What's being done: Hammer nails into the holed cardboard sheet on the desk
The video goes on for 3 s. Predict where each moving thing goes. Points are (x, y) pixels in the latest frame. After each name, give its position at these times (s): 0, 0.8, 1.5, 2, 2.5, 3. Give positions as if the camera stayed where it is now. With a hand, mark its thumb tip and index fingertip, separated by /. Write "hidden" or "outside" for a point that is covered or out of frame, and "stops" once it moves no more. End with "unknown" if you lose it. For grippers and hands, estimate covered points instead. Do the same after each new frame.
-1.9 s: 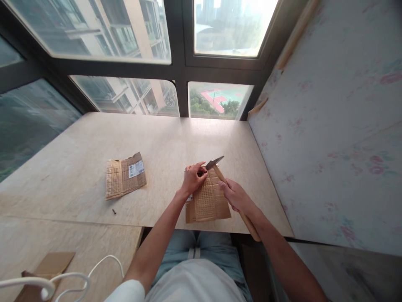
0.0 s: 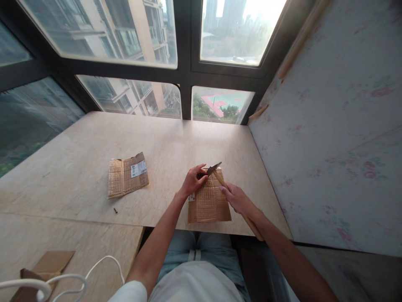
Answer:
left hand: (207, 177)/(207, 165) (206, 175)/(207, 168) (207, 177)/(207, 168) (206, 178)/(206, 167) (204, 179)/(203, 169) (190, 180)/(188, 171)

